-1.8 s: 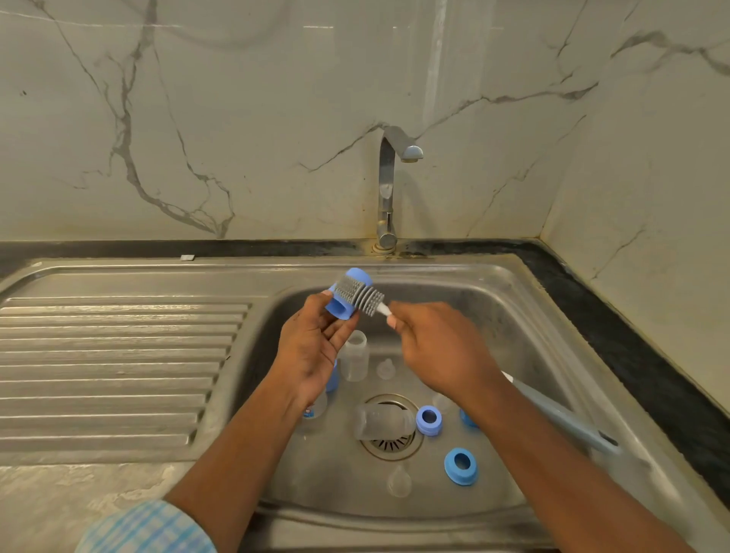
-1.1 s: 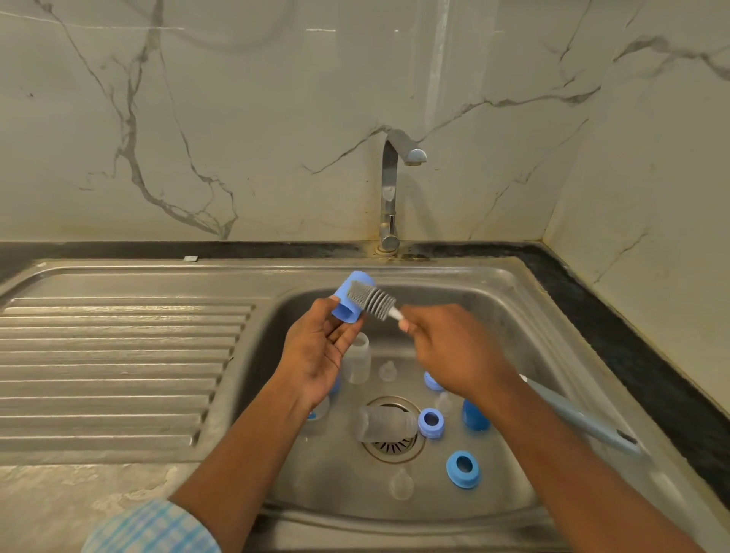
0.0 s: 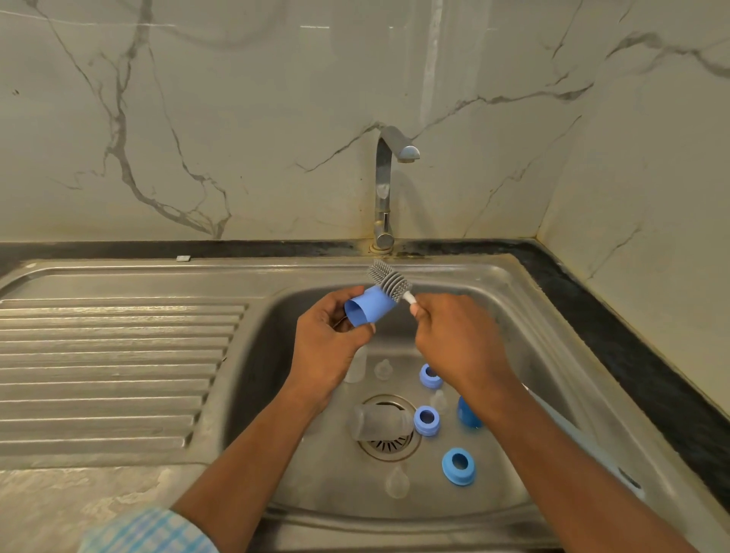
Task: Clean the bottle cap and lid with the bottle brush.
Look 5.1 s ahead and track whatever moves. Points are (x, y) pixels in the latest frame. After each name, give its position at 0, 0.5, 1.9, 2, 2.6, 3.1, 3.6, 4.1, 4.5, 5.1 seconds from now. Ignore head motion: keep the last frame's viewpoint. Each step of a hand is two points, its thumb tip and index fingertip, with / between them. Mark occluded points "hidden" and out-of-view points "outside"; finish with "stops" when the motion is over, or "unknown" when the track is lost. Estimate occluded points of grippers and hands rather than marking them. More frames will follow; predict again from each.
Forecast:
grey and white bottle brush: (391, 282) (403, 280) (397, 279) (391, 283) (383, 285) (406, 282) (404, 281) (369, 299) (376, 293) (391, 284)
light blue bottle cap: (370, 306) (370, 295) (376, 304) (370, 303) (359, 302) (370, 292) (371, 297) (358, 295) (361, 304) (356, 305)
left hand: (371, 329)/(364, 290) (365, 323)/(351, 292) (377, 324)/(361, 291) (375, 323)/(359, 290) (367, 324)/(352, 289) (366, 323)/(352, 284) (355, 301)/(362, 306) (365, 315)/(359, 292) (364, 325)/(356, 287) (370, 325)/(354, 293)
right hand: (420, 303)/(423, 324) (430, 302)/(436, 326) (424, 298)/(429, 321) (418, 302)/(422, 323) (410, 306)/(411, 328) (434, 302)/(438, 328) (431, 302)/(435, 326) (400, 314)/(408, 336) (406, 310)/(419, 337) (420, 305)/(424, 328)

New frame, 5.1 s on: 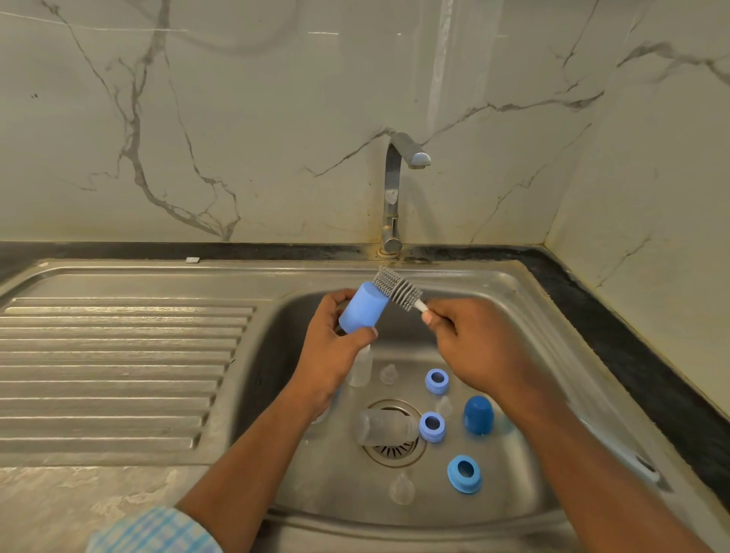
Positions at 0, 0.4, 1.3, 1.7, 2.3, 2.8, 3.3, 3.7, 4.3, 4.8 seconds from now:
grey and white bottle brush: (399, 290) (389, 294) (393, 298) (379, 303) (403, 295) (402, 301) (409, 313) (407, 316) stops
light blue bottle cap: (364, 309) (366, 315) (381, 331) (348, 312) (378, 314) (357, 318) (351, 378) (344, 423) (332, 446) (330, 448)
left hand: (378, 330)/(362, 298) (380, 329)/(363, 294) (390, 346)/(382, 309) (370, 325)/(359, 302) (387, 329)/(381, 298) (364, 319)/(351, 297) (352, 382)/(363, 350) (341, 446)/(352, 406) (328, 448)/(341, 414) (336, 352)/(327, 350)
right hand: (429, 311)/(433, 334) (416, 314)/(421, 336) (421, 314)/(434, 338) (409, 319)/(417, 340) (425, 310)/(429, 332) (427, 318)/(436, 343) (434, 328)/(449, 352) (431, 332)/(447, 355) stops

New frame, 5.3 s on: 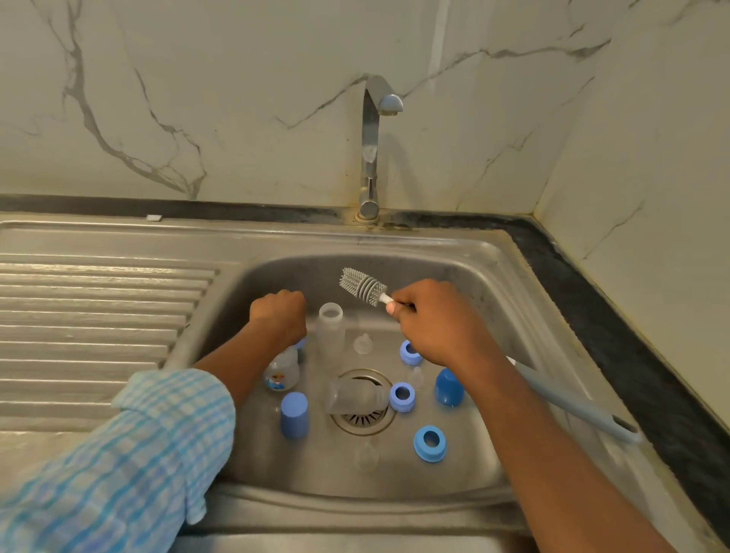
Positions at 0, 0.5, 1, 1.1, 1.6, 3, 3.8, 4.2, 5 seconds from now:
grey and white bottle brush: (364, 287) (355, 287) (348, 290) (342, 292) (355, 292) (340, 295) (362, 290) (347, 300) (347, 292)
light blue bottle cap: (300, 343) (310, 286) (312, 285) (305, 282) (307, 275) (301, 279) (315, 273) (306, 288) (306, 283)
left hand: (295, 328)/(293, 312) (296, 273)/(307, 274) (317, 273)/(326, 267) (310, 271)/(310, 266) (314, 276)/(320, 257) (306, 273)/(294, 263) (332, 275)/(327, 276) (321, 268)/(333, 274) (323, 270)/(319, 268)
right hand: (390, 303)/(401, 326) (397, 307)/(392, 299) (373, 290)/(377, 295) (366, 295)/(371, 300) (366, 294)/(377, 319) (363, 300)/(366, 301) (369, 289)/(374, 289) (361, 301)/(363, 301) (363, 294)/(367, 297)

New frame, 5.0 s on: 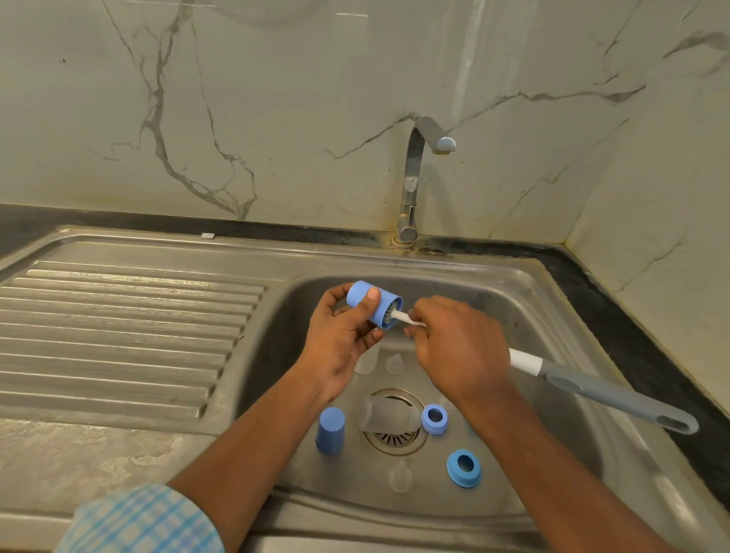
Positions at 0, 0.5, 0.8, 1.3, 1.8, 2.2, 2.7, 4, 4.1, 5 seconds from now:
grey and white bottle brush: (395, 314) (392, 281) (376, 297) (402, 275) (379, 292) (394, 283) (388, 291) (399, 276) (419, 269) (412, 264)
light blue bottle cap: (374, 304) (339, 287) (362, 292) (376, 293) (355, 287) (382, 292) (379, 291) (381, 296) (393, 294) (383, 280)
left hand: (375, 292)/(366, 289) (328, 278)/(332, 274) (343, 281)/(358, 286) (368, 288)/(374, 282) (349, 278)/(363, 284) (367, 289)/(379, 292) (385, 314)/(375, 287) (389, 316)/(372, 285) (392, 308)/(378, 289) (361, 278)/(382, 294)
right hand: (410, 316)/(413, 319) (421, 309)/(431, 327) (411, 315)/(424, 338) (430, 299)/(447, 329) (411, 314)/(429, 340) (420, 305)/(436, 334) (418, 308)/(438, 338) (422, 300)/(433, 326) (444, 291)/(452, 319) (437, 289)/(446, 317)

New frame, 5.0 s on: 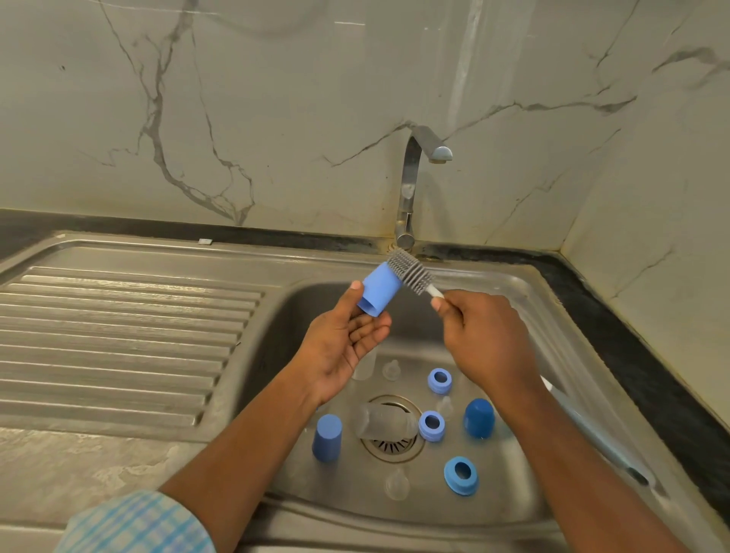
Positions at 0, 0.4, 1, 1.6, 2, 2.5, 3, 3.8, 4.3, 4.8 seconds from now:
grey and white bottle brush: (409, 271) (402, 280) (396, 288) (392, 287) (425, 284) (423, 284) (403, 293) (422, 284) stops
light blue bottle cap: (380, 287) (366, 278) (374, 298) (374, 303) (389, 293) (389, 298) (379, 304) (389, 304) stops
left hand: (359, 285)/(379, 301) (348, 284)/(360, 283) (385, 320)/(364, 292) (384, 324)/(366, 291) (388, 320)/(371, 286) (374, 306)/(362, 292) (386, 319)/(368, 292) (391, 330)/(376, 294) (383, 316)/(374, 285) (375, 303)/(379, 307)
right hand: (434, 296)/(443, 324) (429, 303)/(448, 335) (424, 308)/(440, 340) (414, 308)/(425, 337) (451, 305)/(468, 337) (448, 305)/(461, 336) (431, 310)/(449, 343) (442, 306)/(455, 339) (448, 305)/(460, 338) (448, 304)/(463, 336)

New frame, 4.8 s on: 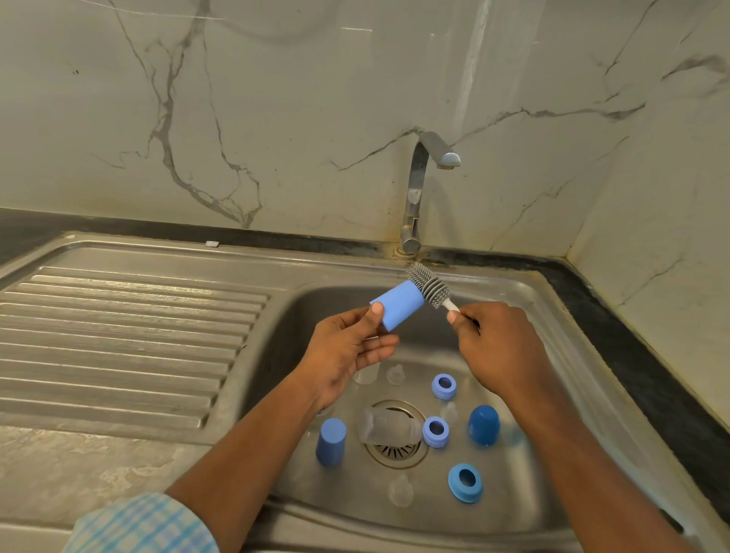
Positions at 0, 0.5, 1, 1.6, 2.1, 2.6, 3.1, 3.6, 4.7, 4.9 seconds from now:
grey and white bottle brush: (430, 286) (376, 314) (400, 300) (404, 292) (404, 294) (377, 318) (408, 288) (393, 302) (416, 313) (416, 316)
light blue bottle cap: (397, 304) (390, 301) (387, 314) (378, 312) (381, 317) (360, 303) (379, 308) (363, 305) (369, 350) (370, 359)
left hand: (381, 308)/(385, 312) (387, 326)/(372, 297) (394, 334)/(380, 304) (396, 323)/(382, 294) (399, 330)/(381, 296) (373, 319)/(373, 297) (391, 318)/(386, 291) (381, 314)/(376, 288) (373, 353)/(371, 318) (377, 362)/(369, 337)
right hand: (455, 309)/(470, 342) (408, 330)/(429, 361) (424, 320)/(444, 354) (431, 316)/(453, 348) (430, 317)/(454, 349) (410, 329)/(430, 359) (433, 310)/(452, 343) (423, 319)/(448, 352) (440, 331)/(458, 358) (438, 333)/(458, 360)

